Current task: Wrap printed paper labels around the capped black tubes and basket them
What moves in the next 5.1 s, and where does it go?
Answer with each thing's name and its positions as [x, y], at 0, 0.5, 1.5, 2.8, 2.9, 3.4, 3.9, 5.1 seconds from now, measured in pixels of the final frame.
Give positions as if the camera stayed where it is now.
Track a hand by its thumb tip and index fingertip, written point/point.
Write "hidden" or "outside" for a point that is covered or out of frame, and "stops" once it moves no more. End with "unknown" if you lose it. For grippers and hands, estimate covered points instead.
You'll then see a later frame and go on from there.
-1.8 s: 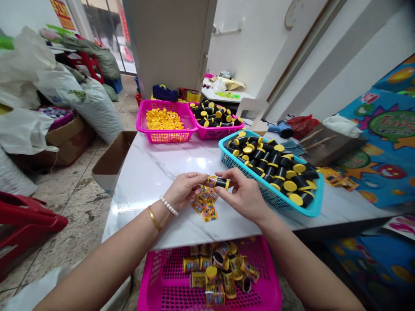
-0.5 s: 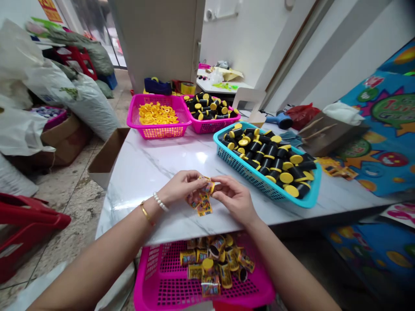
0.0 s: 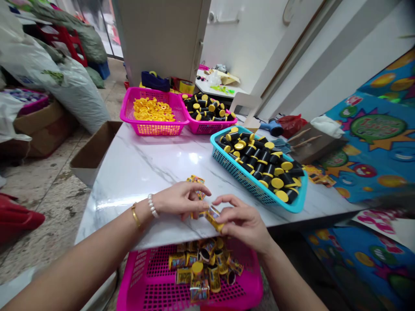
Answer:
yellow printed label: hidden hidden [195, 183] [207, 180] [213, 181] [214, 187] [208, 187] [202, 181]
left hand: [212, 206]/[213, 197] [195, 194]/[194, 197] [195, 189]/[196, 180] [206, 180]/[200, 188] [210, 184]/[204, 191] [201, 174]/[205, 181] [202, 177]/[203, 181] [202, 178]/[202, 180]
right hand: [222, 230]/[218, 224] [258, 186]/[253, 183] [229, 185]/[228, 182] [212, 187]/[210, 187] [216, 184]/[213, 191] [219, 186]/[214, 196] [215, 188]/[212, 200] [219, 188]/[218, 181]

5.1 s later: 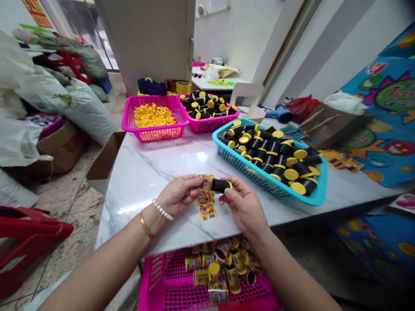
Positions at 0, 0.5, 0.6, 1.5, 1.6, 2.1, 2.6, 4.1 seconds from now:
black tube with yellow cap: [221, 186] [219, 187] [219, 188] [206, 187] [206, 189] [210, 193] [216, 200] [209, 208]
yellow printed label: [207, 182] [206, 184] [207, 185] [203, 187] [202, 187] [208, 192] [215, 199] [208, 207]
left hand: [206, 179]/[207, 181] [205, 174]/[205, 185] [206, 176]/[207, 184] [216, 193]/[215, 185] [214, 188]/[215, 184] [216, 189]/[214, 197] [215, 190]/[212, 198] [217, 192]/[215, 205]
right hand: [225, 188]/[223, 180] [218, 192]/[223, 185] [217, 194]/[223, 186] [214, 197]/[217, 182] [215, 197]/[217, 187] [216, 199]/[214, 184] [221, 204]/[220, 191] [217, 214]/[217, 206]

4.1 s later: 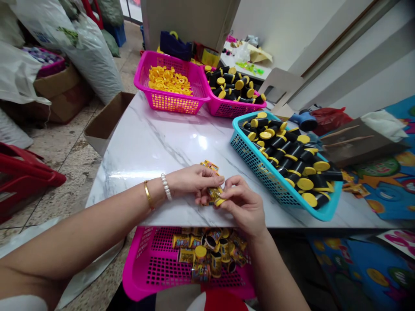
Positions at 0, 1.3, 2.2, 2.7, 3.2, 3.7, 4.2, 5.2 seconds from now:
black tube with yellow cap: [217, 195] [216, 179] [239, 268] stops
yellow printed label: [216, 194] [215, 178] [239, 270] stops
left hand: [230, 181]/[221, 193] [224, 167]/[219, 179] unknown
right hand: [222, 203]/[224, 195] [227, 187]/[224, 176] [243, 236]/[236, 227] [226, 175]/[221, 181] [227, 171]/[225, 179] [232, 170]/[225, 178] [226, 175]/[220, 179] [292, 161]/[297, 150]

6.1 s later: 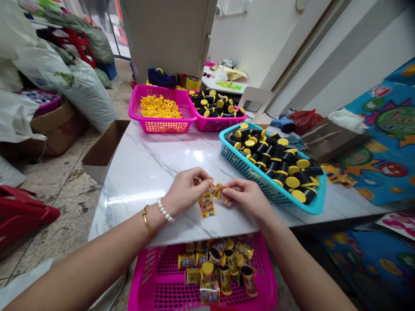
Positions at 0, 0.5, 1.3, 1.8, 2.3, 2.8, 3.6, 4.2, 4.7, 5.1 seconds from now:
black tube with yellow cap: hidden hidden hidden hidden [223, 177] [222, 177] [211, 182] [210, 180] [211, 188] [211, 194]
yellow printed label: [222, 194] [222, 181] [217, 185] [212, 180] [208, 174] [210, 176] [209, 182] [206, 179] [207, 187] [210, 194]
left hand: [212, 183]/[212, 184] [218, 179]/[219, 185] [215, 181]/[213, 184] [211, 176]/[212, 178] [207, 173]/[209, 173] [208, 173]/[208, 175] [220, 185]/[218, 181] [216, 181]/[214, 181] [217, 181]/[214, 187] [215, 180]/[213, 196]
right hand: [222, 190]/[224, 190] [227, 180]/[228, 186] [228, 180]/[225, 186] [244, 152]/[250, 156] [227, 180]/[228, 172] [222, 181]/[224, 174] [217, 189]/[216, 175] [214, 188]/[216, 177] [213, 192]/[214, 180] [217, 196]/[217, 188]

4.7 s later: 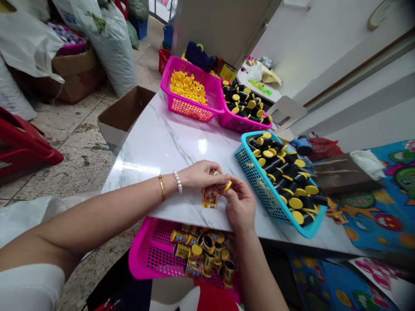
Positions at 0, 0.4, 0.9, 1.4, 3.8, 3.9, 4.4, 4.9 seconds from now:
pink basket of labelled tubes: [189, 257] [189, 257] [189, 257] [187, 251] [182, 134] [180, 136] [187, 141] [187, 141]
black tube with yellow cap: [222, 183] [221, 189] [223, 191] hidden hidden hidden hidden hidden
yellow printed label: [219, 181] [220, 189] [222, 191] hidden hidden hidden hidden hidden
left hand: [232, 180]/[226, 184] [232, 178]/[222, 191] [232, 183]/[226, 190] [225, 167]/[219, 167] unknown
right hand: [223, 188]/[226, 177] [225, 192]/[228, 185] [222, 197]/[227, 182] [254, 254]/[257, 239] [232, 147]/[230, 142] [230, 146]/[230, 142] [254, 218]/[247, 212] [248, 206]/[237, 212]

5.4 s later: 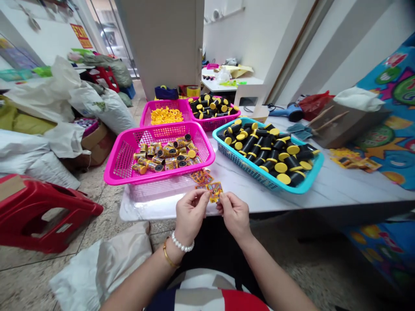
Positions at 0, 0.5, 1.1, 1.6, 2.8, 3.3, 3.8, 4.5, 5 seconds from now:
turquoise basket of black tubes: [268, 155] [268, 155] [268, 155] [262, 154] hidden hidden hidden [209, 283] [216, 272]
yellow printed label: [215, 192] [218, 198] [212, 200] [210, 215] hidden hidden [199, 251] [127, 282] [153, 237]
left hand: [209, 193]/[208, 193] [207, 197]/[207, 197] [211, 204]/[211, 199] [209, 213]/[209, 212] unknown
right hand: [221, 194]/[219, 207] [221, 193]/[221, 207] [215, 200]/[216, 214] [310, 163]/[307, 166] unknown

